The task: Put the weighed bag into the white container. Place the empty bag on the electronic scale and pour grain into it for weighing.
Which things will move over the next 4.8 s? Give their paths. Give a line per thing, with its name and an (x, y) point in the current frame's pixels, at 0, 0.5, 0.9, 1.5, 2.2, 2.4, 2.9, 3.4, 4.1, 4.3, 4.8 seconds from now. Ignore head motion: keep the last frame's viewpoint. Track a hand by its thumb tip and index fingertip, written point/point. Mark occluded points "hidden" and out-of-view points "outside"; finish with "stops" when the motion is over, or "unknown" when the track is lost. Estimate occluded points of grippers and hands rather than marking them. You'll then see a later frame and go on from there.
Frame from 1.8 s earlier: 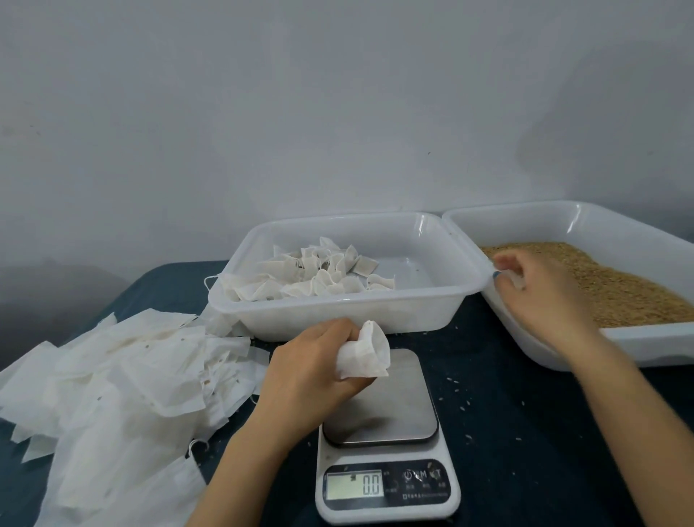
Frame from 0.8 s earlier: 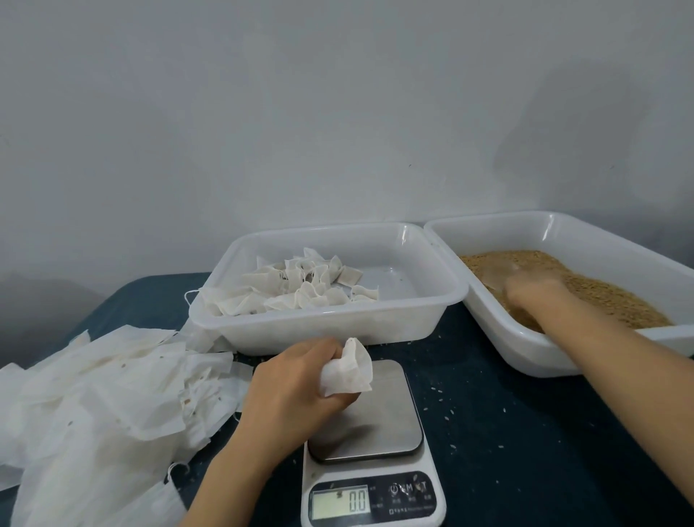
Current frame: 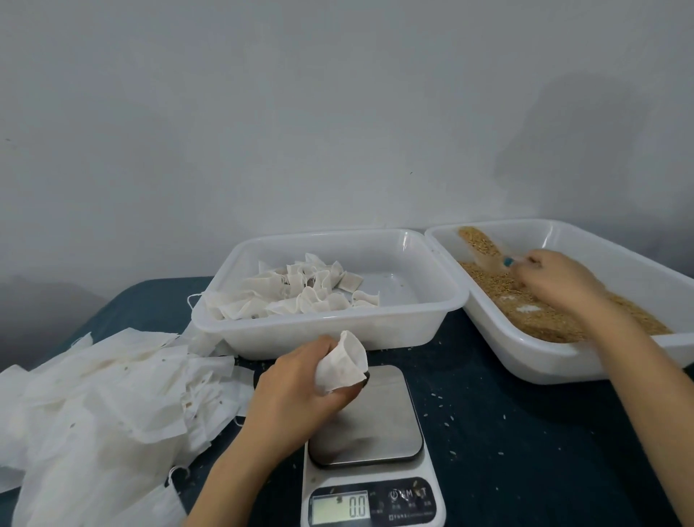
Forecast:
white drawstring filter bag: (340, 366) (322, 356) (321, 360) (331, 378) (332, 376) (331, 376) (326, 373) (316, 358) (294, 367) (314, 373) (362, 398)
clear plastic scoop: (483, 248) (387, 317) (390, 331) (377, 334) (371, 326) (370, 327) (370, 326) (368, 318) (502, 303) stops
left hand: (363, 379)/(336, 372) (343, 369)/(325, 357) (343, 373)/(327, 357) (356, 392)/(338, 373) (358, 387)/(352, 359) (356, 384)/(350, 360) (356, 379)/(348, 356) (338, 359)/(332, 355) (296, 325)/(316, 331) (309, 328)/(327, 329) (345, 351)/(355, 344)
right hand: (510, 260)/(516, 280) (441, 319)/(420, 308) (451, 310)/(428, 299) (435, 297)/(417, 281) (431, 280)/(413, 269) (433, 278)/(416, 266) (437, 277)/(422, 264) (445, 301)/(426, 296) (521, 313)/(531, 328) (523, 295)/(527, 296) (389, 350)/(376, 342)

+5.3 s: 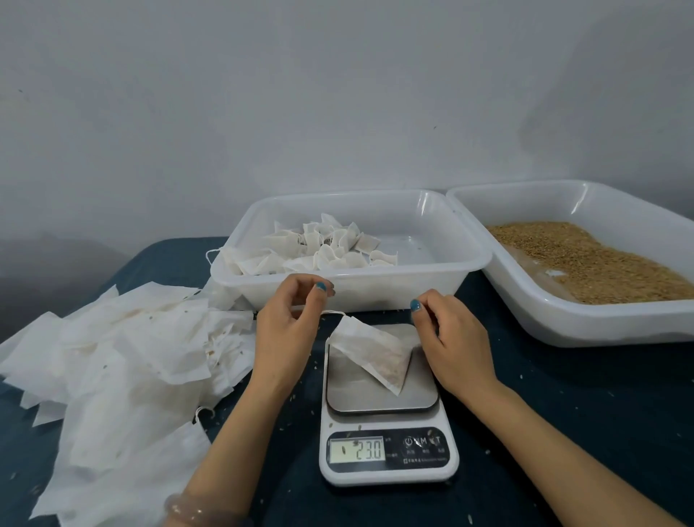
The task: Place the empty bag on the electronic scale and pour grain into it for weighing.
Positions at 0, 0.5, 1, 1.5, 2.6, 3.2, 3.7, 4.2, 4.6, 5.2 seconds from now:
white drawstring filter bag: (372, 353) (374, 354) (372, 343) (363, 249) hidden hidden hidden hidden hidden hidden
white drawstring filter bag: hidden hidden hidden hidden hidden hidden hidden hidden (194, 276) (239, 269)
left hand: (318, 284)/(330, 290) (345, 305)/(338, 316) (365, 306)/(344, 333) (353, 221)/(346, 220) (362, 230)/(350, 245) (205, 302)/(190, 290) (242, 317)/(225, 309) (206, 297)/(200, 301) (167, 286)/(162, 284) (236, 255)/(243, 256)

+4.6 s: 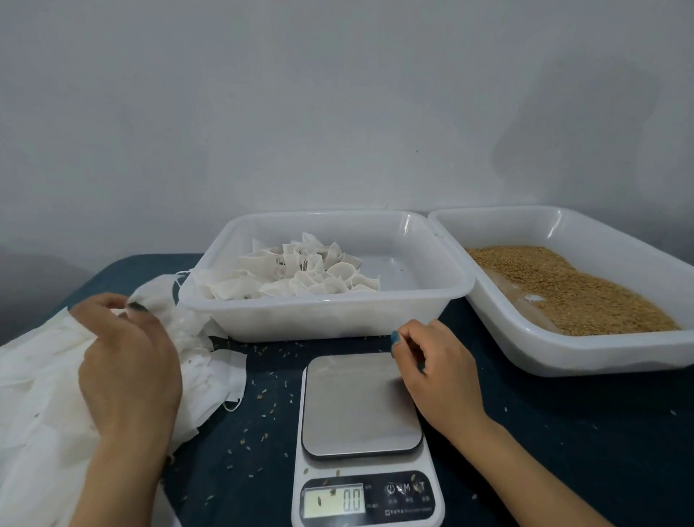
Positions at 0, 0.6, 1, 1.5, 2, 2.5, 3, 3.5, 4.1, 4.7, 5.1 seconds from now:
white drawstring filter bag: (157, 302) (209, 296) (319, 344) (330, 341) (328, 343) (322, 342) (318, 343) (320, 343) (344, 335) (353, 342) (338, 371)
left hand: (125, 315)/(120, 311) (205, 281)/(213, 282) (310, 327)/(310, 319) (330, 336)/(322, 327) (345, 353)/(328, 326) (337, 347)/(319, 324) (349, 360)/(333, 325) (340, 352)/(331, 330) (320, 332)/(335, 333) (346, 341)/(302, 303) (365, 389)/(341, 327)
right hand: (399, 342)/(401, 357) (395, 336)/(397, 351) (362, 349)/(355, 356) (358, 354)/(356, 352) (373, 351)/(369, 352) (375, 349)/(379, 338) (363, 357)/(376, 352) (361, 356)/(365, 348) (378, 336)/(381, 350) (380, 329)/(382, 338) (334, 397)/(337, 342)

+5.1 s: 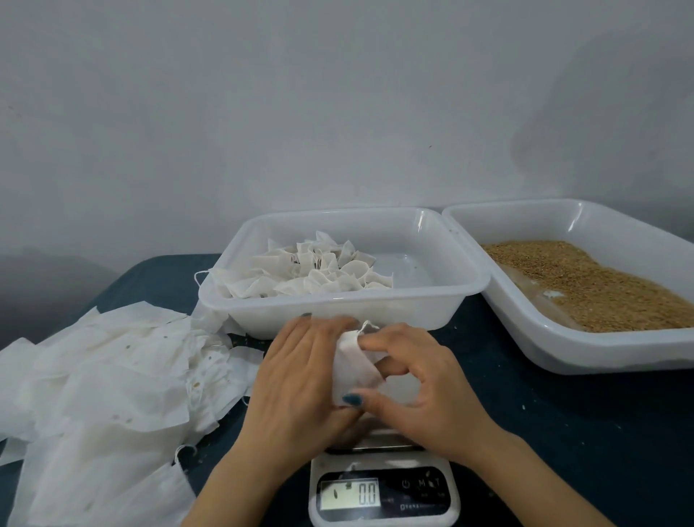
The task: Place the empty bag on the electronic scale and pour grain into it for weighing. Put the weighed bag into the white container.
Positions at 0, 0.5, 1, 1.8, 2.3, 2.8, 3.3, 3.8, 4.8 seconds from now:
white drawstring filter bag: (352, 367) (348, 371) (346, 373) (338, 368) (341, 369) (343, 373) (345, 377) (338, 367) (333, 360)
clear plastic scoop: (529, 289) (529, 289) (529, 289) (529, 289) (527, 288) (531, 284) (509, 266) (509, 233) (403, 335)
left hand: (380, 385)/(355, 324) (377, 388)/(351, 361) (370, 384)/(341, 365) (339, 383)/(335, 369) (336, 383)/(335, 364) (332, 393)/(329, 378) (338, 403)/(331, 384) (349, 379)/(333, 379) (348, 373)/(342, 355)
right hand: (349, 392)/(351, 339) (355, 393)/(354, 378) (349, 387)/(351, 371) (436, 301)/(421, 286) (547, 304)/(569, 314) (553, 283)/(566, 296) (505, 269)/(499, 283) (537, 251)/(547, 268) (483, 331)/(454, 301)

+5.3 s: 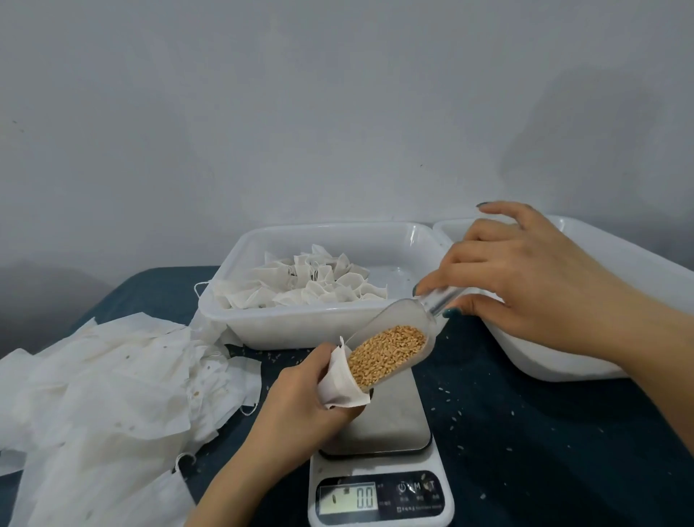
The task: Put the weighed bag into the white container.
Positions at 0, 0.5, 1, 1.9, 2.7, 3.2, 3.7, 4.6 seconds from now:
white drawstring filter bag: (340, 380) (337, 379) (333, 376) (275, 354) (254, 362) (371, 363) (357, 380) (355, 384)
clear plastic scoop: (390, 343) (383, 330) (386, 323) (505, 269) (511, 284) (516, 298) stops
left hand: (367, 399)/(355, 375) (370, 392)/(359, 370) (368, 383)/(351, 374) (281, 320)/(293, 345) (249, 312)/(260, 330) (362, 311)/(370, 337) (328, 319)/(343, 338) (291, 318)/(294, 327)
right hand: (459, 307)/(425, 294) (449, 285)/(420, 271) (462, 282)/(436, 268) (555, 284)/(554, 279) (460, 308)/(452, 289) (408, 345)/(395, 335) (406, 356)/(390, 355) (412, 356)/(394, 351)

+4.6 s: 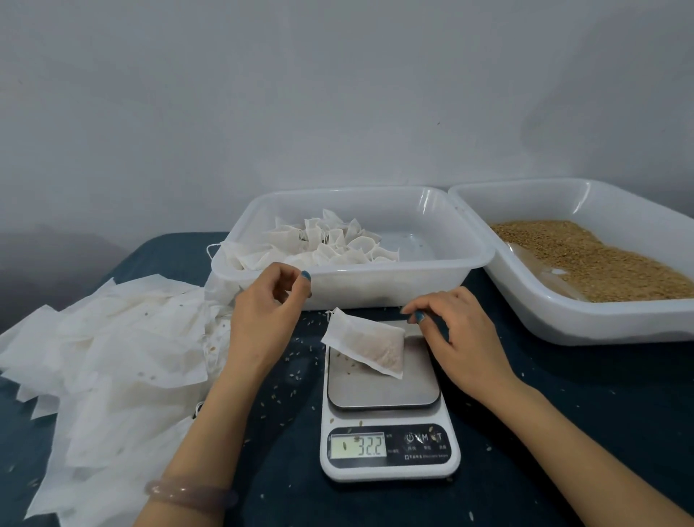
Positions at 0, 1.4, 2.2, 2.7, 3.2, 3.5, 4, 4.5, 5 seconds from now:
white drawstring filter bag: (365, 343) (593, 243) (431, 322) (437, 308) (556, 267) (549, 279) (558, 276) (566, 260) (481, 275)
left hand: (302, 277)/(305, 287) (316, 266)/(342, 277) (449, 298)/(435, 302) (424, 276)/(416, 283) (365, 278)/(371, 273) (360, 281)/(367, 283) (354, 283)/(364, 289) (356, 281)/(364, 291) (418, 297)/(406, 270)
right hand: (423, 317)/(405, 312) (553, 219)/(567, 205) (407, 317)/(416, 270) (413, 319)/(410, 303) (555, 282)/(578, 278) (558, 291)/(574, 287) (577, 279)/(582, 280) (550, 271)/(568, 282) (433, 286)/(453, 271)

